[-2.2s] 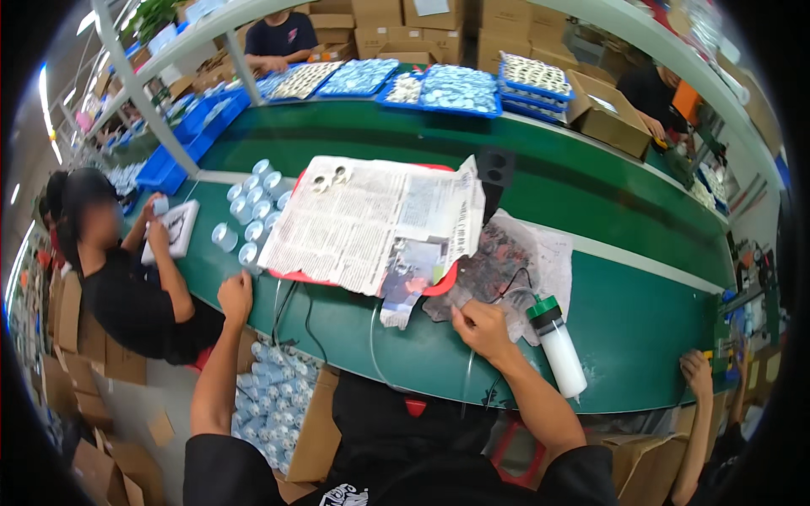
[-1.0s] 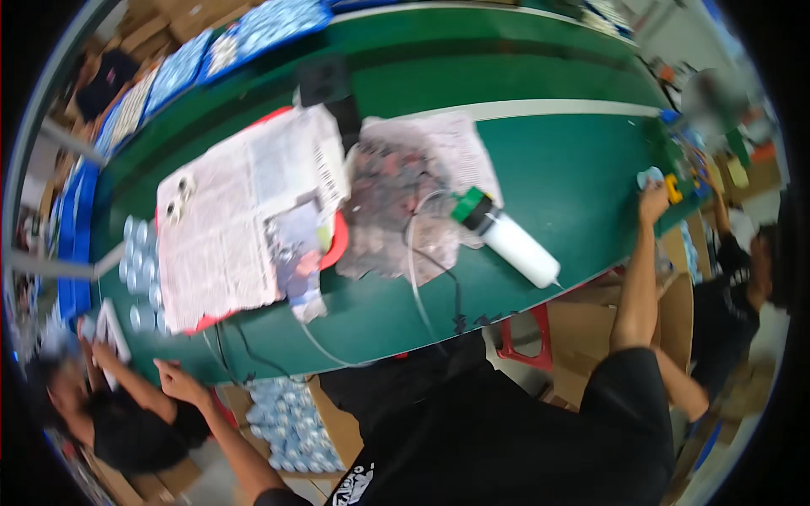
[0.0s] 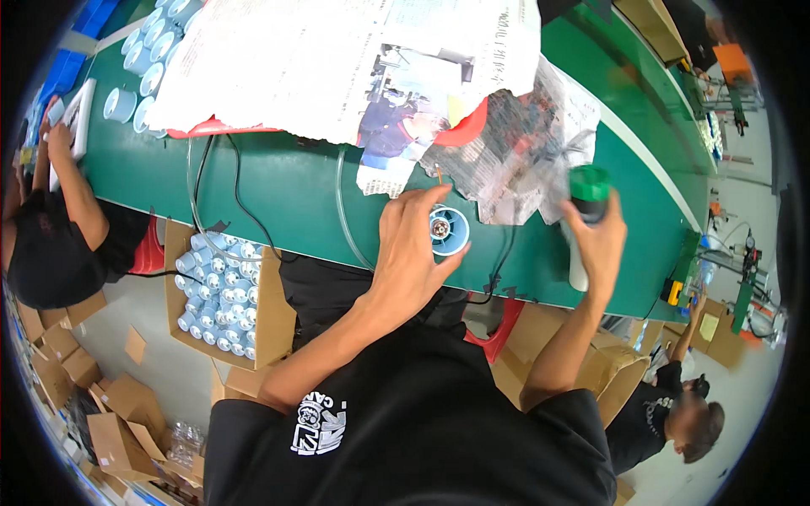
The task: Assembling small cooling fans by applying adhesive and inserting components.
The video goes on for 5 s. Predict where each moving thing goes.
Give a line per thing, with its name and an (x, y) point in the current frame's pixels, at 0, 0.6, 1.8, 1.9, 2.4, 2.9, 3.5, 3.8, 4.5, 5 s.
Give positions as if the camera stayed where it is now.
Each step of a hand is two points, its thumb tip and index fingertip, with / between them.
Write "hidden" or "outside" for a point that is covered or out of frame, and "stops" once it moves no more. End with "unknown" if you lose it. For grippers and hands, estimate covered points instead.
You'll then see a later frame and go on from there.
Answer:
light blue fan housing: (445, 231) (449, 236) (446, 236) (446, 235) (452, 233) (435, 227) (443, 236) (437, 226) (445, 237) (466, 226)
white glue syringe with green cap: (586, 225) (577, 206) (563, 216) (563, 215) (651, 265) (586, 218) (586, 227) stops
small white fan impeller: outside outside outside outside outside outside outside outside outside (503, 220)
left hand: (459, 249)/(446, 188) (463, 246)/(456, 206) (459, 250)/(454, 207) (459, 248)/(453, 205) (464, 249)/(454, 208) (454, 242)/(450, 194) (466, 233)/(458, 191) (458, 230)/(452, 189) (456, 239)/(446, 199) (453, 248)/(458, 197)
right hand: (566, 204)/(593, 187) (691, 254)/(642, 120) (673, 291)/(628, 134) (671, 294)/(627, 134) (714, 279)/(696, 203) (569, 207)/(607, 179) outside outside (286, 21)/(281, 19) (525, 233)/(522, 233)

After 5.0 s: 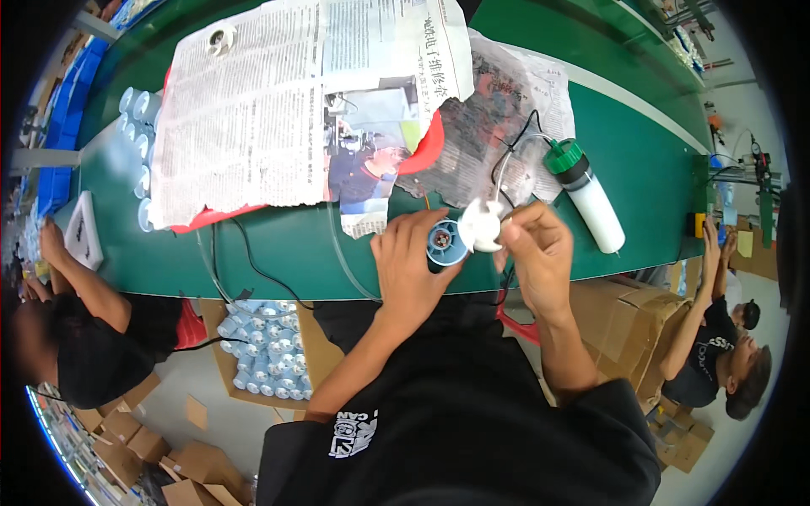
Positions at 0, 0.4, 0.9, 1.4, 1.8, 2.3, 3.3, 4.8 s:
light blue fan housing: (445, 243) (435, 247) (433, 248) (438, 246) (452, 251) (100, 237) (111, 212) (111, 212)
small white fan impeller: (481, 225) (438, 244) (436, 244) (439, 242) (444, 253) (98, 236) hidden hidden
left hand: (456, 257)/(442, 211) (448, 257)/(434, 216) (446, 255)/(431, 215) (450, 256)/(436, 213) (467, 274)/(452, 249) (108, 217)/(90, 235) (289, 266)/(327, 287) (273, 237)/(303, 262)
right hand: (508, 228)/(507, 228) (451, 240)/(458, 243) (460, 237)/(466, 224) (467, 247)/(488, 268) (540, 233)/(537, 256) (536, 223)/(533, 246) (508, 233)/(513, 251) (513, 218)/(512, 234)

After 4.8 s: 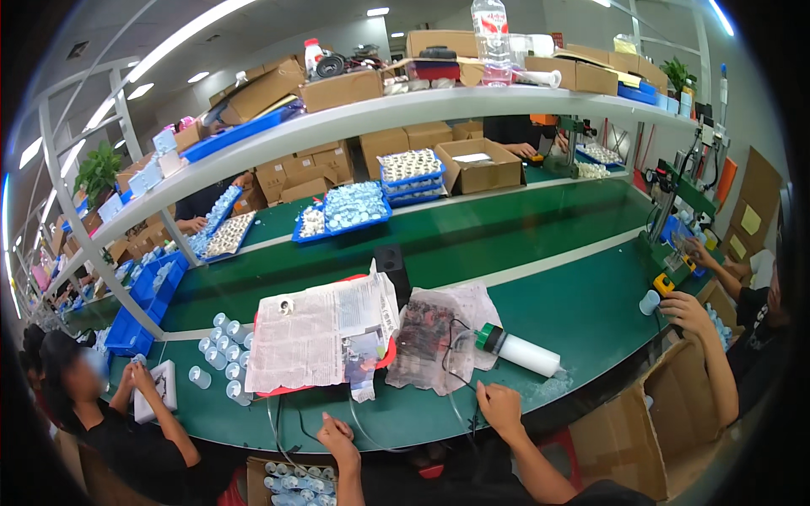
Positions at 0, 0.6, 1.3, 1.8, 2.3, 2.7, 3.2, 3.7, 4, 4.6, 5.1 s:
light blue fan housing: (649, 302) (649, 302) (548, 311) (413, 410) (428, 408) (434, 404) (435, 404) (434, 403) (432, 403) (433, 404) (428, 409)
white glue syringe with green cap: (519, 350) (519, 350) (519, 350) (511, 346) (537, 311) (451, 339) (447, 342) (444, 344) (444, 346) (443, 349) (532, 346)
left hand: (321, 413)/(341, 433) (304, 418)/(321, 438) (337, 423)/(356, 440) (428, 416)/(399, 391) (437, 411)/(416, 390) stops
right hand: (478, 385)/(487, 398) (560, 318)/(559, 330) (550, 328)/(550, 326) (490, 352)/(500, 324) (541, 290)/(533, 257) (477, 296)/(434, 288) (480, 305)/(434, 292) (483, 310)/(432, 293) (489, 313)/(435, 293) (492, 315)/(438, 291) (515, 341)/(527, 319)

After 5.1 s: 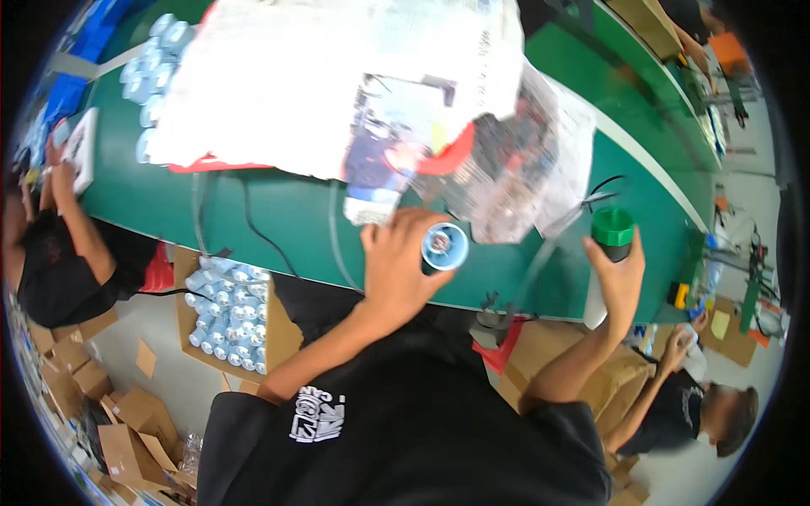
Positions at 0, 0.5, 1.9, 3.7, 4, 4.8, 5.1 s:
light blue fan housing: (444, 247) (457, 241) (446, 251) (440, 246) (437, 261) (126, 125) (121, 130)
white glue syringe with green cap: (605, 263) (588, 257) stops
small white fan impeller: outside outside (455, 245) (446, 245) (437, 260) (129, 119) hidden
left hand: (453, 262)/(445, 222) (461, 262)/(455, 218) (452, 268)/(442, 219) (442, 260)/(439, 217) (454, 281)/(438, 253) (147, 113)/(113, 130) (131, 157)/(131, 162)
right hand: (596, 239)/(620, 223) (551, 132)/(564, 110) (482, 245)/(478, 235) (458, 259)/(473, 276) (541, 252)/(526, 279) stops

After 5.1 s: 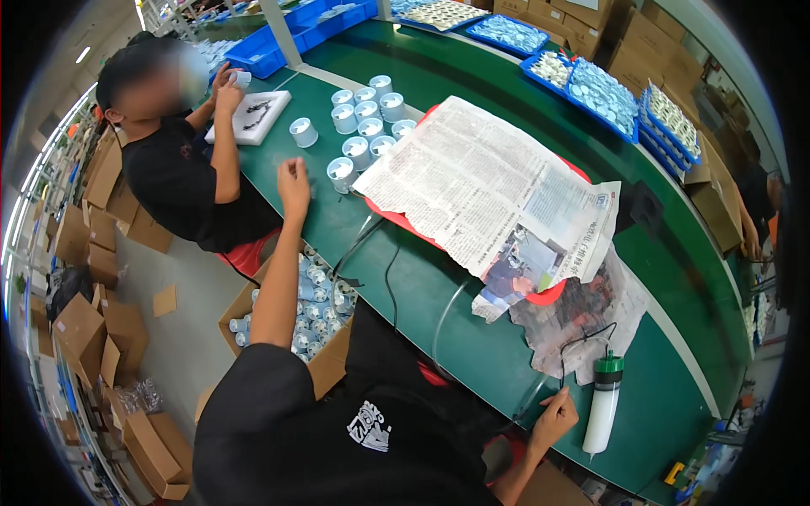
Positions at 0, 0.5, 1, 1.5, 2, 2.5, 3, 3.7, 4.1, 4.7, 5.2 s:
newspaper sheet with color photo: (491, 196) (491, 196) (491, 196) (491, 196) (491, 196) (494, 197) (449, 234) (311, 359) (292, 325) (330, 309) (322, 307)
left hand: (299, 159)/(293, 161) (314, 218)/(321, 251) (290, 123)/(313, 124) (332, 347)/(338, 347) (389, 275)/(388, 304) (431, 295)/(418, 309) (430, 288)/(438, 275) (294, 368)/(300, 368) (293, 340)/(296, 340) (310, 335)/(291, 327) (366, 335)/(363, 343)
right hand: (567, 388)/(548, 407) (563, 386)/(544, 400) (552, 378)/(536, 389) (550, 380)/(535, 391) (563, 388)/(544, 403) (597, 258)/(598, 272) (517, 350)/(515, 349) (496, 368)/(496, 374) (494, 368)/(493, 373) (492, 369)/(491, 375) (474, 371)/(475, 379)

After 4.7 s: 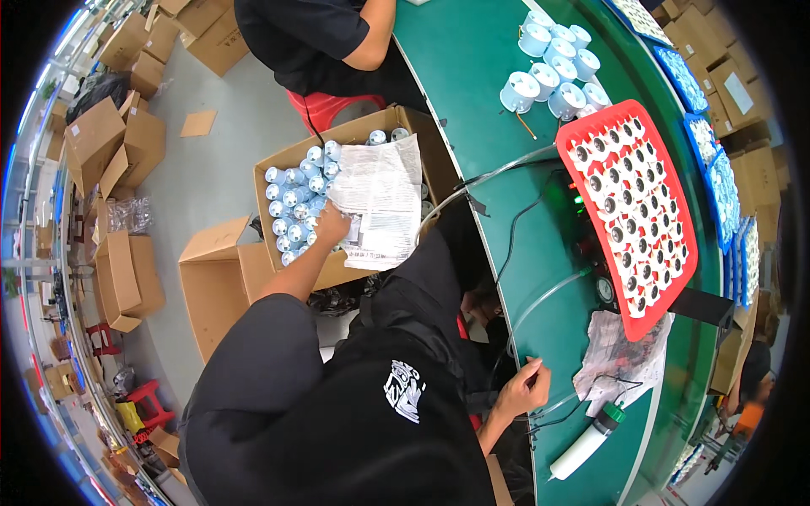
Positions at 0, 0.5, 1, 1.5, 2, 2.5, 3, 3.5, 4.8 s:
light blue fan housing: hidden hidden hidden hidden hidden outside outside outside (579, 500)
left hand: (342, 220)/(324, 203) (416, 253)/(407, 258) (437, 276)/(431, 274) (437, 344)/(425, 331) (405, 298)/(403, 289) (421, 266)/(420, 254) (459, 240)/(460, 223) (474, 215)/(476, 196) (407, 266)/(402, 277)
right hand: (537, 357)/(529, 360) (519, 350)/(515, 358) (516, 341)/(513, 353) (530, 347)/(519, 360) (531, 345)/(521, 357) (525, 343)/(517, 355) (522, 343)/(513, 358) (518, 345)/(510, 361) (583, 490)/outside

